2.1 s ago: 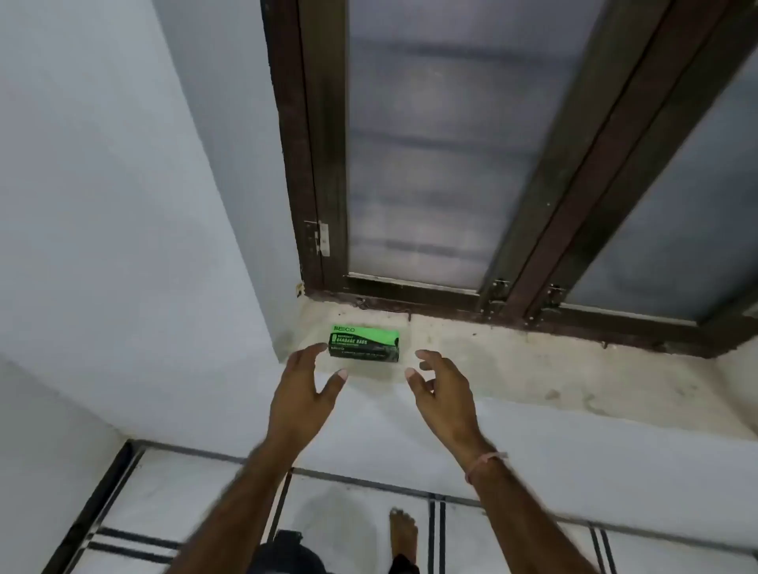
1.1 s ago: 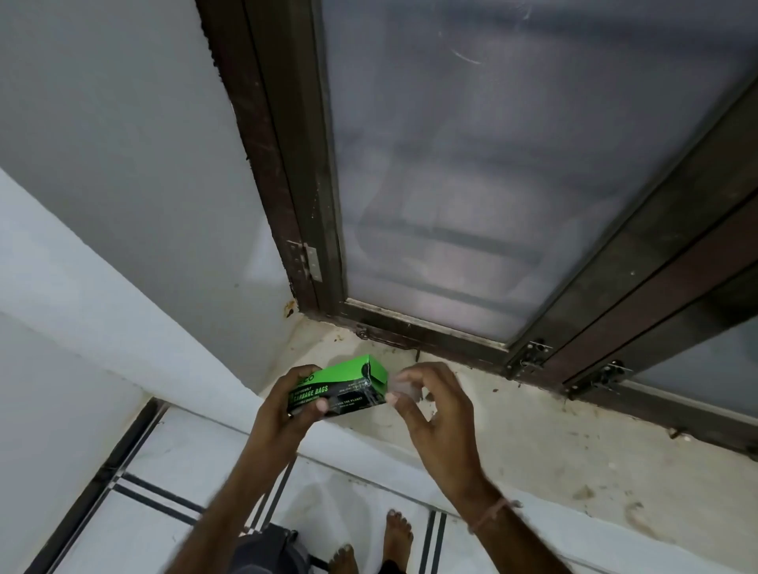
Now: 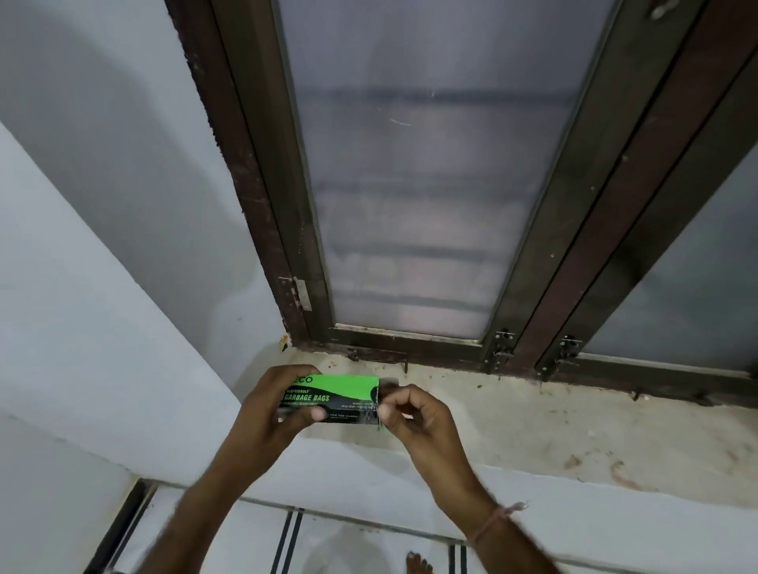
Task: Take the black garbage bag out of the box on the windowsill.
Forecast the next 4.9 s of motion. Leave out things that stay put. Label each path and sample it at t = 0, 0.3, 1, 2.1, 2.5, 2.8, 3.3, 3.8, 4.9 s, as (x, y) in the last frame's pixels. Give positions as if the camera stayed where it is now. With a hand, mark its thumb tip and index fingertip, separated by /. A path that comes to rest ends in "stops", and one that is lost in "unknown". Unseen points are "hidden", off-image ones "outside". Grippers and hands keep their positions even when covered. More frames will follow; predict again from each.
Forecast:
green and black garbage bag box: (332, 399) (356, 373) (346, 388) (330, 394) stops
roll of black garbage bags: hidden hidden (417, 400) (340, 438) (342, 455) (337, 458) (340, 457) (335, 465) (347, 473)
black garbage bag: hidden hidden hidden (380, 420) (377, 445) (383, 441) (381, 452) (384, 446) (391, 465)
left hand: (324, 408)/(318, 375) (352, 384)/(349, 344) (337, 396)/(335, 369) (345, 397)/(366, 396) (345, 405)/(365, 407) (343, 411)/(362, 406) (344, 414)/(363, 410) (335, 415)/(362, 415) (334, 414)/(366, 422)
right hand: (381, 409)/(382, 410) (381, 406)/(389, 374) (419, 412)/(422, 401) (401, 386)/(396, 395) (369, 417)/(382, 434) (385, 399)/(374, 407) (371, 415)/(371, 422) (400, 397)/(393, 419) (377, 406)/(372, 434)

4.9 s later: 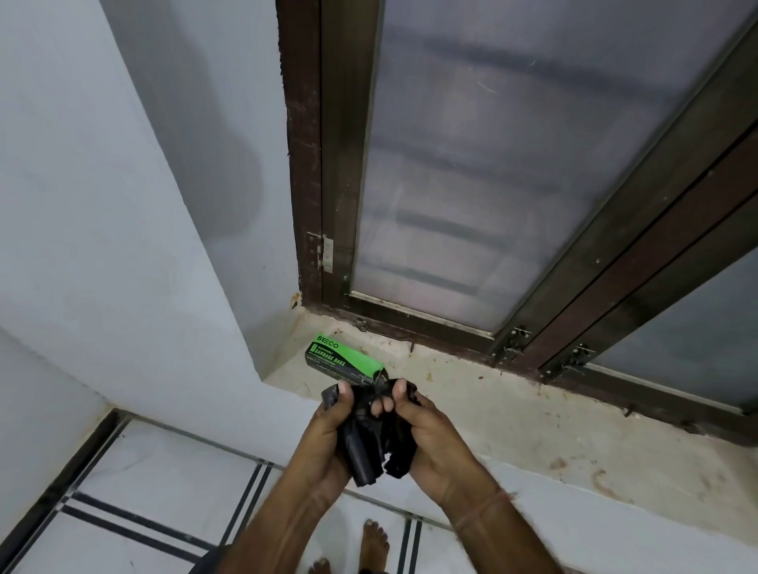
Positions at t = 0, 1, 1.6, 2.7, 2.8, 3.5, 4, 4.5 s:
green and black garbage bag box: (345, 360) (345, 360) (345, 360) (361, 350) (362, 352) (375, 368) (382, 374) (380, 375)
roll of black garbage bags: (353, 438) (314, 409) (364, 402) (423, 380) (427, 374) (421, 352) hidden hidden
black garbage bag: (399, 438) (430, 390) hidden (461, 407) (463, 398) (460, 372) (448, 379) (459, 405)
left hand: (348, 379)/(377, 392) (324, 393)/(309, 407) (350, 372)/(368, 368) (359, 372)/(359, 335) (361, 373)/(360, 336) (381, 385)/(369, 353) (393, 390)/(378, 357) (382, 390)/(370, 357)
right hand: (392, 379)/(385, 405) (427, 385)/(427, 405) (359, 416)/(367, 377) (432, 382)/(425, 363) (438, 380)/(432, 360) (438, 357)/(439, 344) (420, 375)/(422, 361) (458, 356)/(436, 357)

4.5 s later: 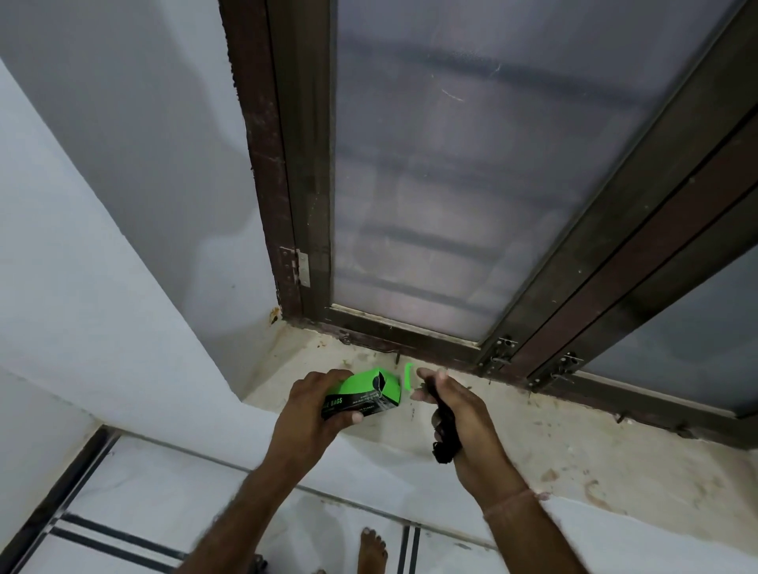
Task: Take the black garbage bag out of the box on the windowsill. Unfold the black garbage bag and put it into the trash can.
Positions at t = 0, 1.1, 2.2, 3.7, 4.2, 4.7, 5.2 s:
green and black garbage bag box: (360, 394) (360, 395) (344, 389) stops
black garbage bag: (443, 424) (416, 409) (395, 442) outside hidden outside hidden
left hand: (362, 411)/(351, 374) (365, 412)/(357, 378) (372, 415)/(365, 416) unknown
right hand: (440, 372)/(418, 373) (396, 395)/(392, 376) (400, 394)/(372, 392) outside outside outside outside

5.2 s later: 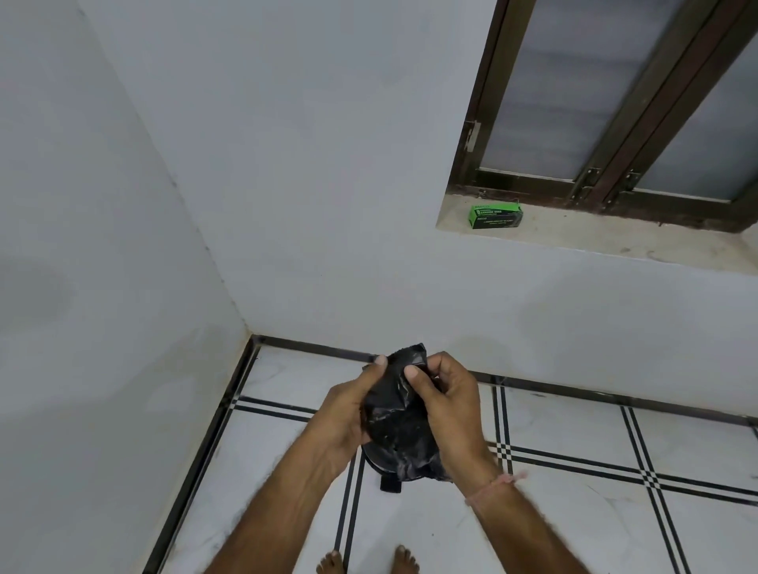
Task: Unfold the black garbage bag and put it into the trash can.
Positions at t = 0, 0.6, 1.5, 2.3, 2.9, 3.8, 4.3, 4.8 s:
black garbage bag: (400, 412) (397, 394) (389, 385) (410, 412) (407, 411) (401, 400) (383, 403) (394, 398)
left hand: (387, 361)/(409, 384) (383, 373)/(387, 392) (392, 360)/(384, 383) (339, 346)/(371, 370) (415, 363)/(411, 380) (355, 360)/(385, 382) (309, 355)/(336, 360) (302, 381)/(323, 376)
right hand: (408, 367)/(414, 381) (418, 362)/(411, 374) (404, 364)/(400, 370) (458, 338)/(443, 358) (448, 338)/(450, 348) (448, 371)/(429, 369) (430, 386)/(416, 393) (492, 358)/(463, 362)

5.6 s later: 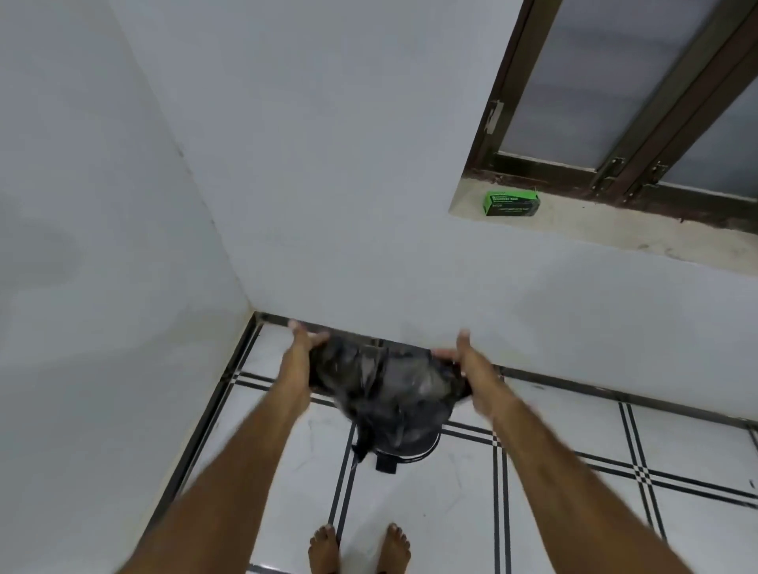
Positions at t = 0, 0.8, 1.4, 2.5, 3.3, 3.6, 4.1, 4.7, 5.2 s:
black garbage bag: (388, 388) (368, 359) (375, 328) (396, 418) (395, 414) (399, 415) (393, 415) (397, 410) (395, 409)
left hand: (295, 314)/(340, 337) (276, 312)/(313, 327) (306, 272)/(334, 294) (368, 396)/(374, 400) (373, 404)/(357, 399) (394, 398)/(389, 388) (362, 378)/(364, 390) (370, 377)/(366, 387) (388, 381)/(390, 386)
right hand: (463, 323)/(427, 350) (453, 317)/(422, 331) (440, 295)/(412, 308) (424, 405)/(417, 413) (424, 405)/(426, 399) (424, 404)/(426, 397) (432, 402)/(432, 399) (431, 392)/(432, 396) (406, 390)/(413, 378)

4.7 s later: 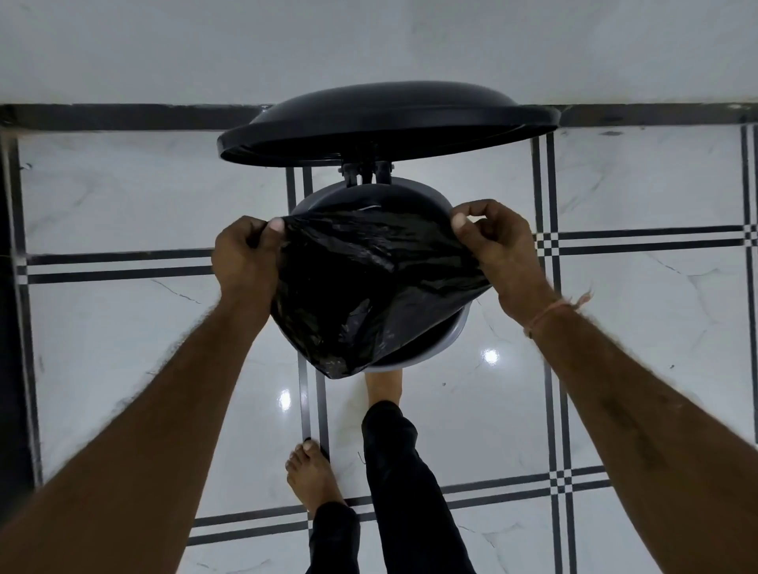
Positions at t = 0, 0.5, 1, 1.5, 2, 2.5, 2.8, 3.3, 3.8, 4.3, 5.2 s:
black garbage bag: (368, 284) (364, 284) (360, 284) (369, 272) (380, 247) (376, 250) (376, 253) (378, 259) (374, 264) (373, 276) (372, 275)
left hand: (274, 217)/(275, 243) (324, 220)/(334, 232) (310, 222)/(316, 237) (306, 214)/(303, 225) (315, 174)/(313, 190) (274, 235)/(281, 246) (276, 266)/(278, 271) (271, 272)/(285, 294) (275, 299)/(282, 310) (285, 324)/(291, 335) (317, 337)/(315, 341)
right hand: (451, 217)/(453, 222) (380, 227)/(392, 187) (390, 207)/(396, 222) (415, 199)/(428, 217) (424, 169)/(431, 196) (469, 231)/(469, 234) (474, 262)/(473, 266) (476, 278)/(469, 304) (469, 318)/(465, 322) (430, 343)/(423, 349) (424, 358)/(399, 357)

